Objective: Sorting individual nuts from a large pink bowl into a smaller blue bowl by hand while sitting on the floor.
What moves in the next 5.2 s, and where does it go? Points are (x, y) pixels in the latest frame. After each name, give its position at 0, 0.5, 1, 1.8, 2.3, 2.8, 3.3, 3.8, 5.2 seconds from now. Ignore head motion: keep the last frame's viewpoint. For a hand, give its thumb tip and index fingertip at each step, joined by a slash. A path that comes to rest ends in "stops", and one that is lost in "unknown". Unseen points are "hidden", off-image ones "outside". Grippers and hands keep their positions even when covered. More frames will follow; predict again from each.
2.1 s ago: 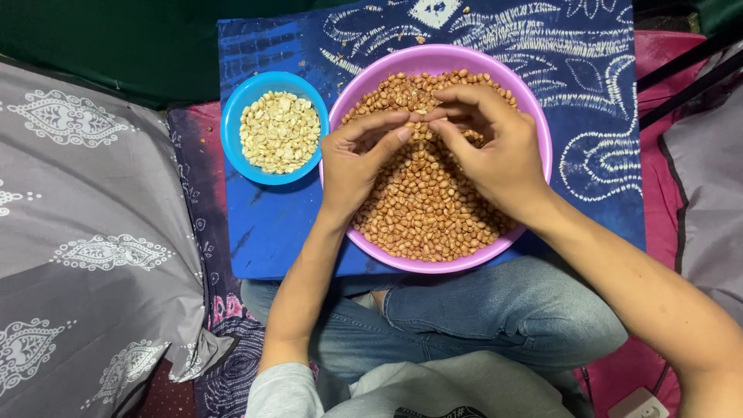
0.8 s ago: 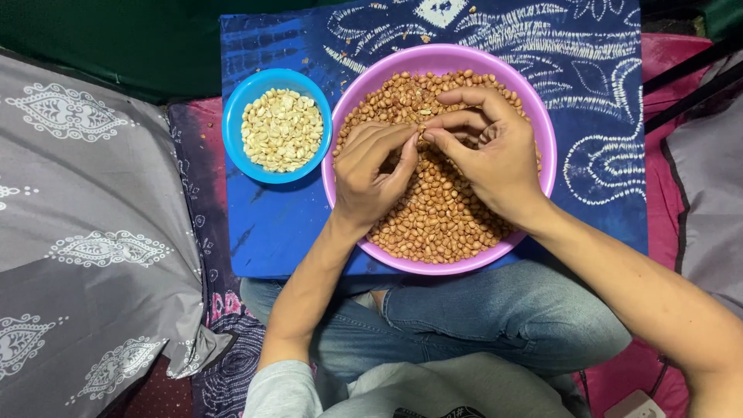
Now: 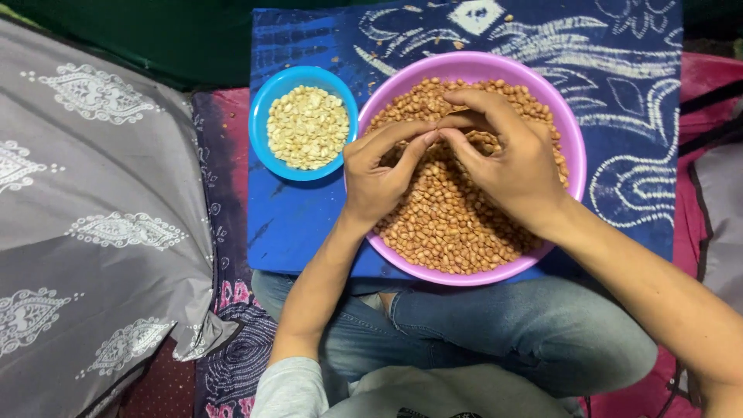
peanut: hidden hidden hidden (475, 122) (470, 146) (462, 144) (472, 126) (469, 125) (465, 135)
left hand: (430, 136)/(433, 129) (299, 120)/(299, 115) (318, 135)/(315, 129) (467, 123)/(474, 114) (473, 142)/(467, 139) (461, 148)/(456, 143) (471, 127)/(462, 124) (459, 126)/(449, 119) (459, 134)/(455, 120)
right hand: (444, 128)/(449, 93) (338, 133)/(328, 89) (333, 142)/(317, 94) (475, 126)/(496, 69) (481, 143)/(490, 92) (471, 154)/(482, 96) (476, 131)/(494, 81) (473, 132)/(485, 92) (471, 132)/(486, 86)

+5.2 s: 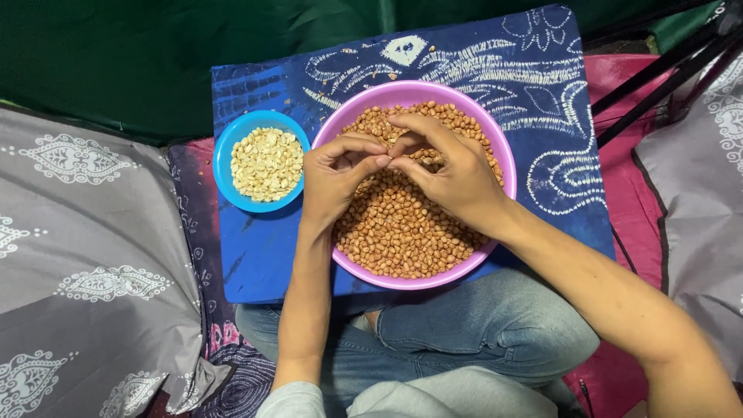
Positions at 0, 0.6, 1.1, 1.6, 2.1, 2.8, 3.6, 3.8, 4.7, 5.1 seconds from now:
left hand: (388, 159)/(381, 148) (388, 158)/(376, 127) (390, 164)/(387, 140) (392, 161)/(394, 155) (386, 163)/(388, 167) (380, 161)/(381, 163) (387, 155)/(386, 161) stops
right hand: (390, 157)/(390, 116) (401, 154)/(403, 107) (405, 158)/(393, 118) (403, 162)/(400, 110) (400, 165)/(400, 111) (397, 164)/(389, 118) (396, 159)/(400, 121) (399, 159)/(401, 120) (404, 163)/(402, 116) (404, 161)/(405, 114)

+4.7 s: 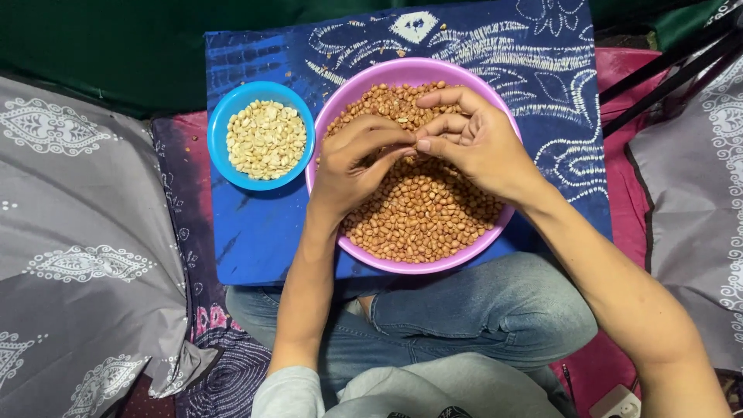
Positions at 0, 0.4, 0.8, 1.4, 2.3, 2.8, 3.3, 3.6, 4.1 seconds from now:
right hand: (422, 145)/(422, 94) (423, 143)/(426, 92) (423, 145)/(427, 94) (433, 143)/(428, 97) (431, 143)/(423, 95) (429, 143)/(432, 98) (427, 144)/(422, 131) (424, 140)/(420, 135) (420, 140)/(421, 138)

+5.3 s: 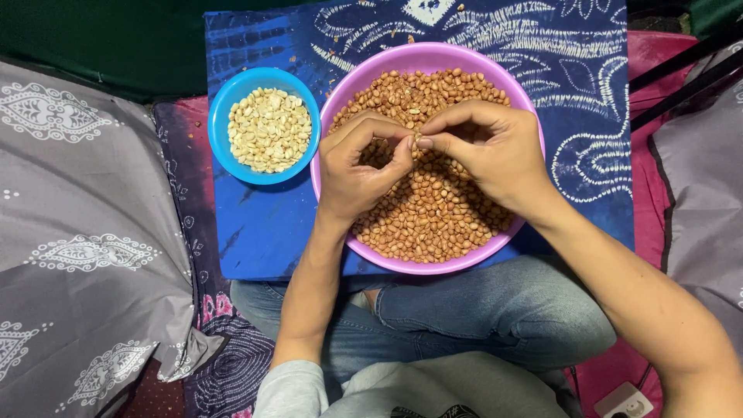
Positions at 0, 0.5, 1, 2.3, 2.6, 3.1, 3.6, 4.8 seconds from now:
peanut: (416, 139) (420, 135) (421, 126) (416, 137) (424, 132) (424, 130) (423, 126) (428, 147)
left hand: (408, 135)/(409, 139) (410, 132)/(414, 134) (411, 132)/(412, 133) (406, 134)/(405, 136) (420, 138)/(421, 130) (413, 124)/(416, 128) (413, 123)/(420, 116) (417, 150)/(417, 140)
right hand: (422, 142)/(426, 134) (426, 139)/(431, 119) (431, 136)/(437, 119) (428, 145)/(430, 127) (432, 140)/(436, 120) (429, 139)/(434, 120) (429, 134)/(435, 98) (449, 147)/(445, 83)

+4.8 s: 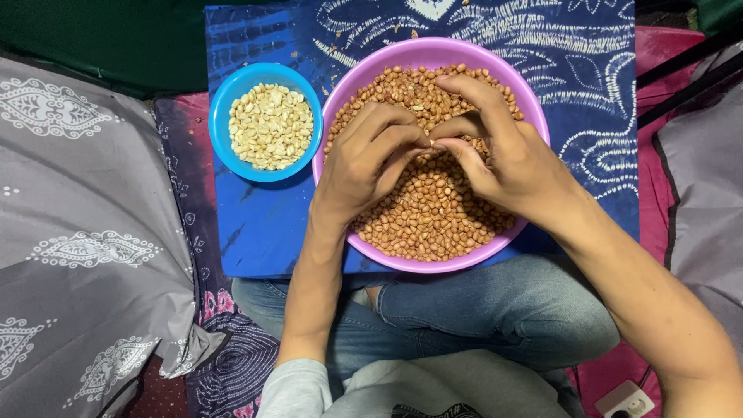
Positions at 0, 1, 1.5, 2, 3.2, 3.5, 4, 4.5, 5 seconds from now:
peanut: (432, 144) (432, 134) (427, 130) (430, 129) (429, 132) (427, 134) (422, 121) (428, 123) (431, 130)
left hand: (421, 147)/(421, 137) (417, 141)/(421, 129) (421, 142)/(420, 121) (423, 141)/(422, 126) (424, 137)/(422, 135) (421, 139)/(421, 138) (411, 131)/(410, 128) (417, 133)/(422, 125) (432, 143)/(425, 122)
right hand: (453, 145)/(451, 78) (442, 138)/(460, 70) (444, 132)/(472, 69) (439, 133)/(468, 69) (441, 130)/(469, 64) (447, 133)/(461, 90) (446, 127)/(465, 78) (439, 127)/(470, 62) (443, 134)/(469, 62)

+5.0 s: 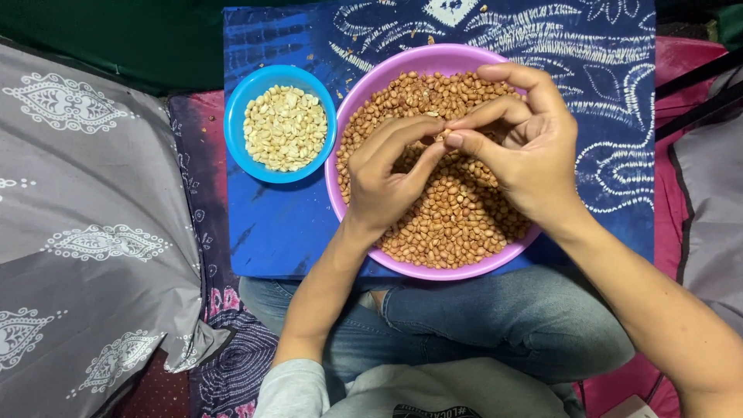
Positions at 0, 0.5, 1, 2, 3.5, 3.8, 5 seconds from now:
right hand: (456, 139)/(485, 69) (452, 140)/(468, 92) (460, 139)/(474, 90) (462, 127)/(477, 85) (457, 120)/(469, 102) (457, 123)/(467, 90) (454, 125)/(467, 102)

